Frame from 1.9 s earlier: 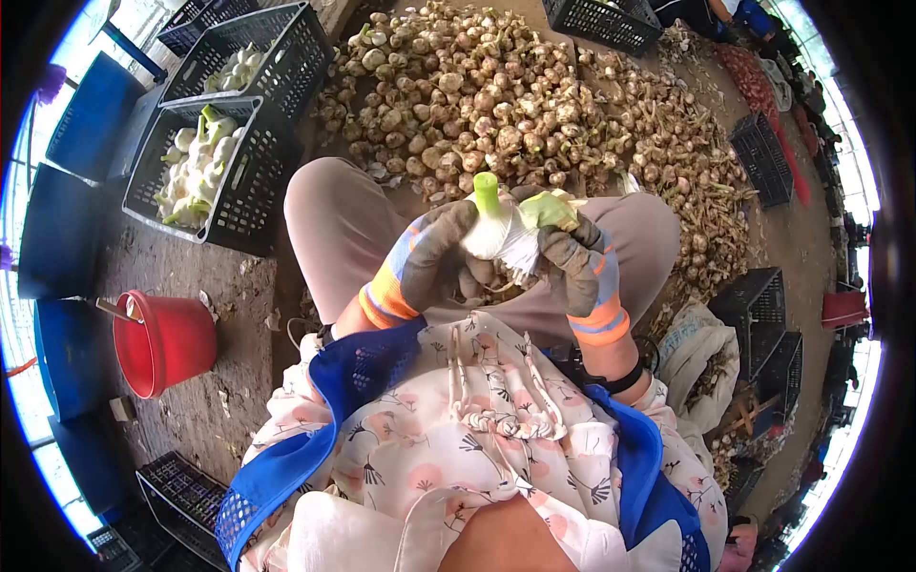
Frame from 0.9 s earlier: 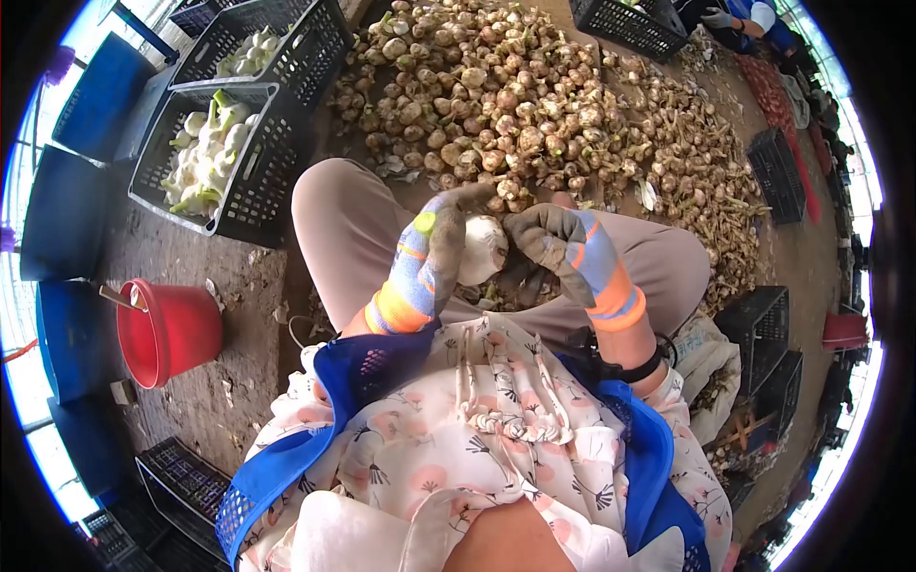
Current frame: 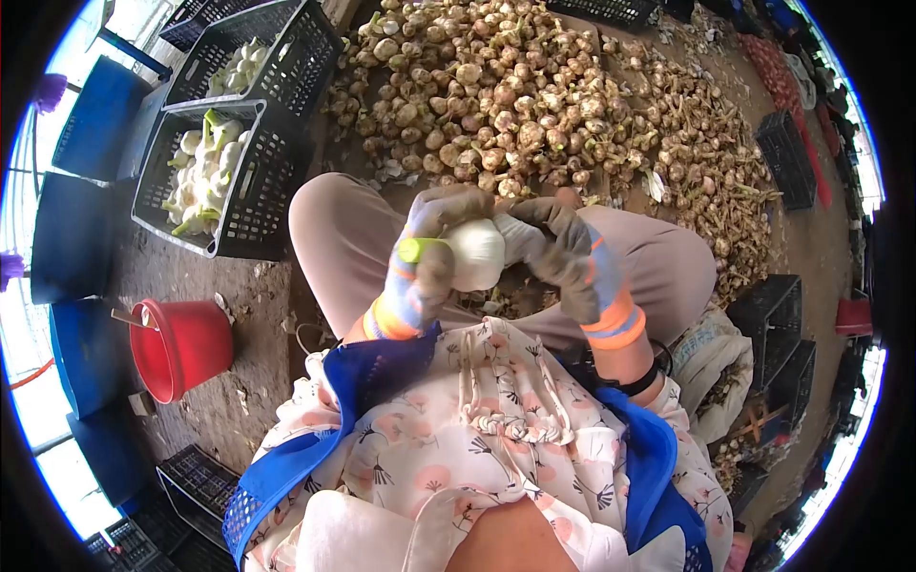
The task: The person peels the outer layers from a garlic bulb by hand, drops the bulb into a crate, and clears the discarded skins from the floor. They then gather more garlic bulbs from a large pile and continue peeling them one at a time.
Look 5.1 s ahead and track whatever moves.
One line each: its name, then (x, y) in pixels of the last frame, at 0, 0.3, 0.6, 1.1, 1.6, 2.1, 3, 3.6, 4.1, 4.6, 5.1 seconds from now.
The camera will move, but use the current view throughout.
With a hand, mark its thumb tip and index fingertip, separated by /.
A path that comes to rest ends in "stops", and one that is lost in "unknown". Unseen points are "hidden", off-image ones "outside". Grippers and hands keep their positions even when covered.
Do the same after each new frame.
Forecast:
garlic bulb: (474, 253) (478, 230) (485, 230) (480, 235) (477, 234) (477, 233) (195, 150) hidden hidden hidden hidden
garlic bulb: hidden hidden hidden hidden hidden hidden hidden (528, 124) (487, 180) (487, 246) (525, 273)
left hand: (451, 245)/(473, 194) (433, 182)/(496, 211) (447, 197)/(481, 193) (464, 213)/(464, 200) (468, 212)/(468, 198) (457, 213)/(470, 186) (181, 158)/(213, 123) (409, 90)/(412, 92) (519, 221)/(493, 147) (463, 241)/(526, 246) (537, 369)/(499, 212)
right hand: (523, 252)/(518, 234) (566, 218)/(546, 220) (507, 257)/(510, 234) (512, 251)/(504, 230) (522, 262)/(524, 242) (534, 230)/(529, 223) (495, 238)/(495, 235) (516, 131)/(512, 140) (512, 142)/(494, 156) (544, 292)/(548, 266) (530, 341)/(543, 311)

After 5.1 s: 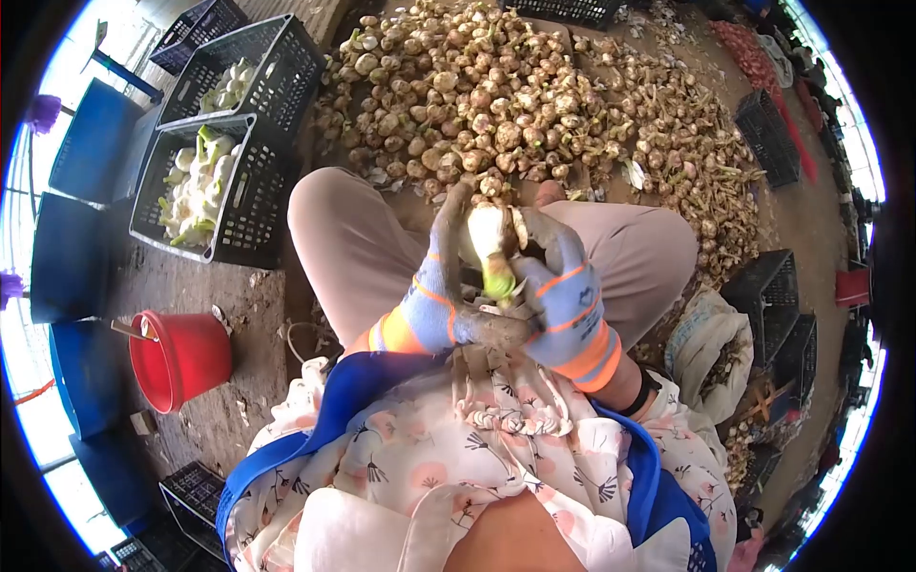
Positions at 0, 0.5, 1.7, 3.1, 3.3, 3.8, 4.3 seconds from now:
garlic bulb: (492, 232) (441, 247) (403, 203) hidden hidden hidden hidden
garlic bulb: hidden hidden hidden (477, 116) (453, 120) (437, 236) (454, 227)
left hand: (512, 320)/(466, 183) (364, 193)/(472, 189) (352, 166)/(416, 163) (386, 90)/(399, 91) (460, 143)/(429, 93) (401, 220)/(442, 184) (447, 205)/(486, 198)
right hand: (504, 299)/(513, 266) (567, 246)/(558, 230) (499, 186)/(487, 186) (478, 123)/(489, 104) (462, 145)/(456, 102) (472, 233)/(468, 197) (531, 248)/(528, 222)

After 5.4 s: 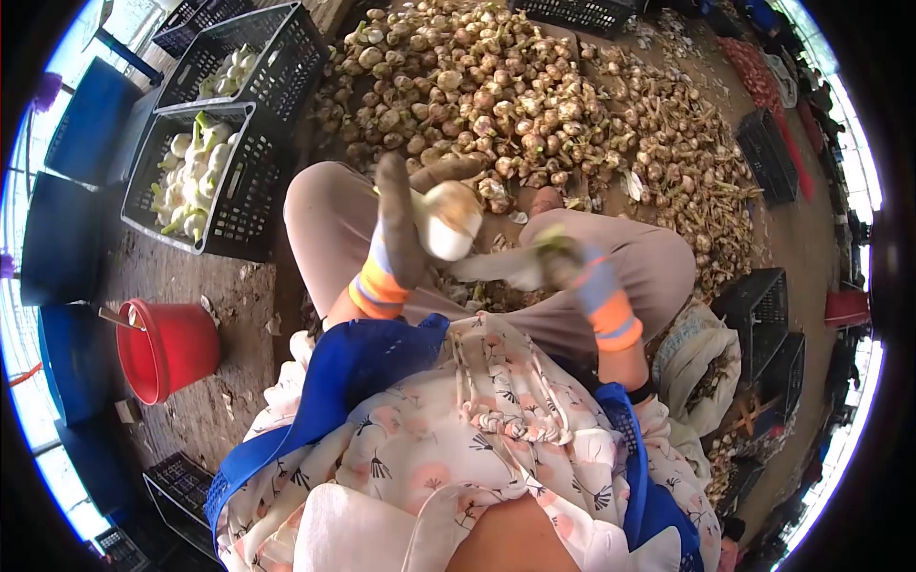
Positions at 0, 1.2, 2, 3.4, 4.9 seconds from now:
garlic bulb: (449, 220) (467, 212) (413, 170) hidden hidden
garlic bulb: hidden hidden hidden (465, 126) (475, 250)
left hand: (373, 154)/(469, 169) (435, 167)/(493, 205) (381, 142)/(417, 132) (401, 106)/(391, 94) (446, 194)/(502, 240)
right hand: (563, 250)/(563, 222) (503, 230)/(504, 212) (513, 190)/(490, 188) (490, 121)/(490, 126) (538, 283)/(523, 252)

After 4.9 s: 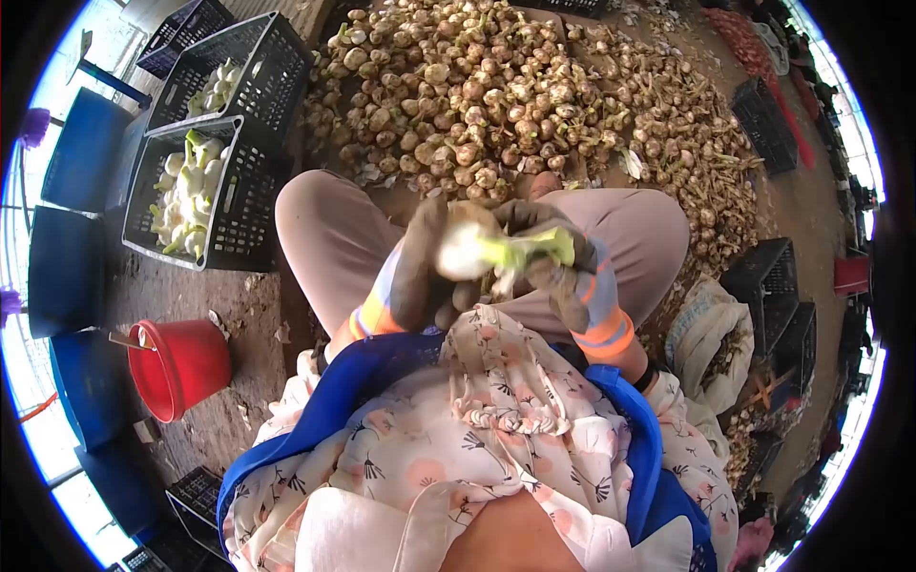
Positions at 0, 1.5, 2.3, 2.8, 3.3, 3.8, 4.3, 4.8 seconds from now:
garlic bulb: (467, 245) (441, 242) (445, 235) (448, 219) (441, 211) (414, 191) (274, 161) hidden
left hand: (430, 190)/(494, 232) (393, 222)/(447, 183) (432, 215)/(444, 193) (404, 176)/(460, 189) (399, 180)/(438, 161) (381, 198)/(408, 131) (232, 175)/(263, 137) (303, 71)/(344, 66)
right hand: (534, 273)/(517, 242) (518, 212)/(508, 193) (495, 227)/(475, 220) (486, 221)/(484, 207) (482, 230)/(483, 206) (455, 253)/(464, 202) (487, 228)/(476, 206) (519, 125)/(524, 131)

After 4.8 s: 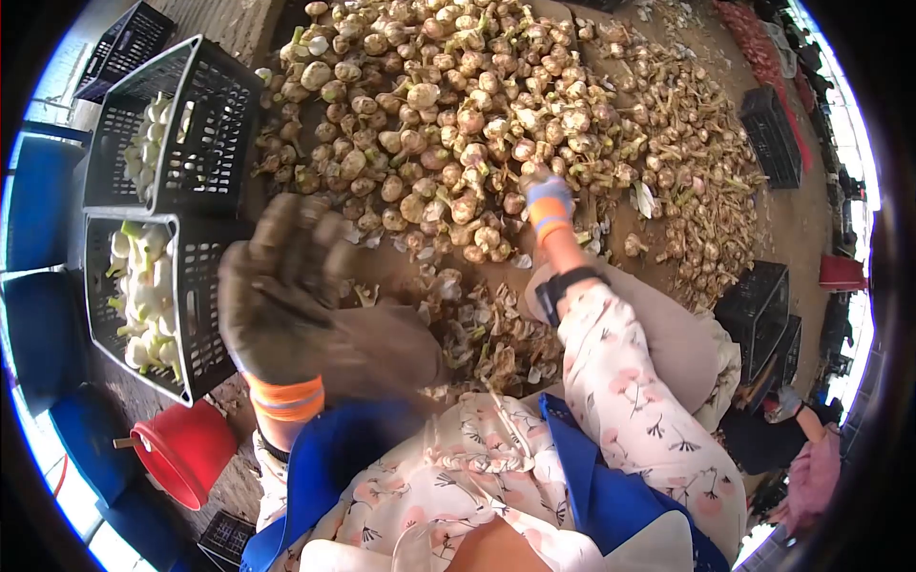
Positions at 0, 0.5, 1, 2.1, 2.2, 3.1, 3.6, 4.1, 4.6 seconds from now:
garlic bulb: (535, 174) (499, 169) (495, 474) (531, 483) (500, 451) (507, 491) (495, 468) (291, 448) hidden
left hand: (228, 248)/(293, 202) (385, 227)/(358, 187) (509, 459)/(493, 438) (516, 479)/(540, 448) (458, 421)/(534, 427) (479, 513)/(511, 452) (482, 451)/(525, 431) (240, 445)/(275, 392) (231, 258)/(288, 212)
right hand: (530, 178)/(534, 181) (518, 154)/(522, 158) (534, 481)/(500, 452) (562, 498)/(562, 488) (625, 457)/(597, 460) (544, 472)/(543, 463) (541, 479)/(539, 475) (529, 422)/(555, 388) (481, 222)/(486, 199)

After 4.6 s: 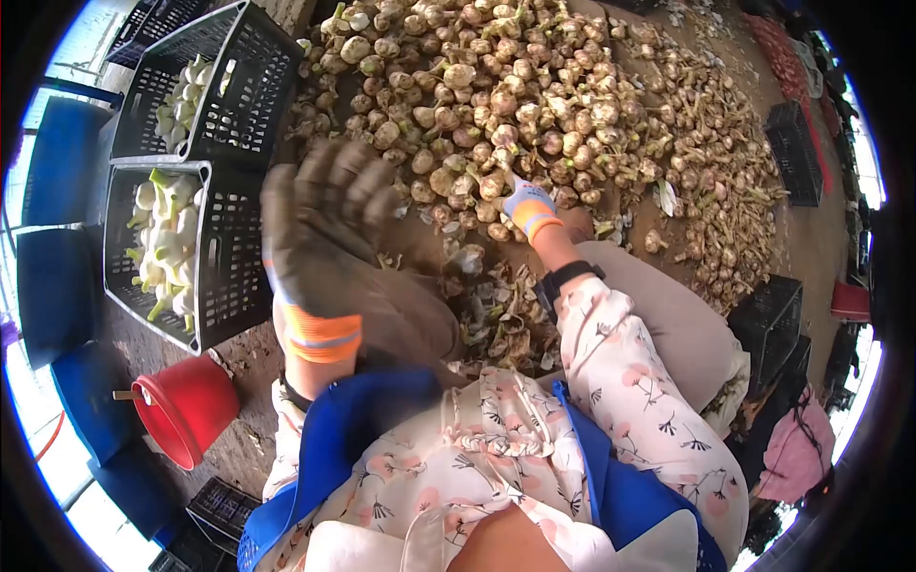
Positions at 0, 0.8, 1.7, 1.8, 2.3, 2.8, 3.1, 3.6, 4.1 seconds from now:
garlic bulb: hidden (523, 202) (488, 376) (508, 438) (519, 505) (524, 462) (546, 498) (541, 485) (523, 432)
left hand: (274, 174)/(335, 142) (342, 167)/(347, 116) (521, 402)/(494, 320) (533, 447)/(516, 402) (504, 557)/(547, 459) (542, 519)/(561, 471) (543, 507)/(565, 451) (547, 527)/(580, 455) (479, 385)/(566, 409)
right hand: (508, 198)/(515, 177) (519, 186)/(527, 188) (581, 368)/(550, 351) (559, 446)/(533, 410) (562, 495)/(560, 468) (564, 431)/(572, 419) (592, 494)/(585, 482) (604, 464)/(593, 450) (643, 439)/(627, 424)

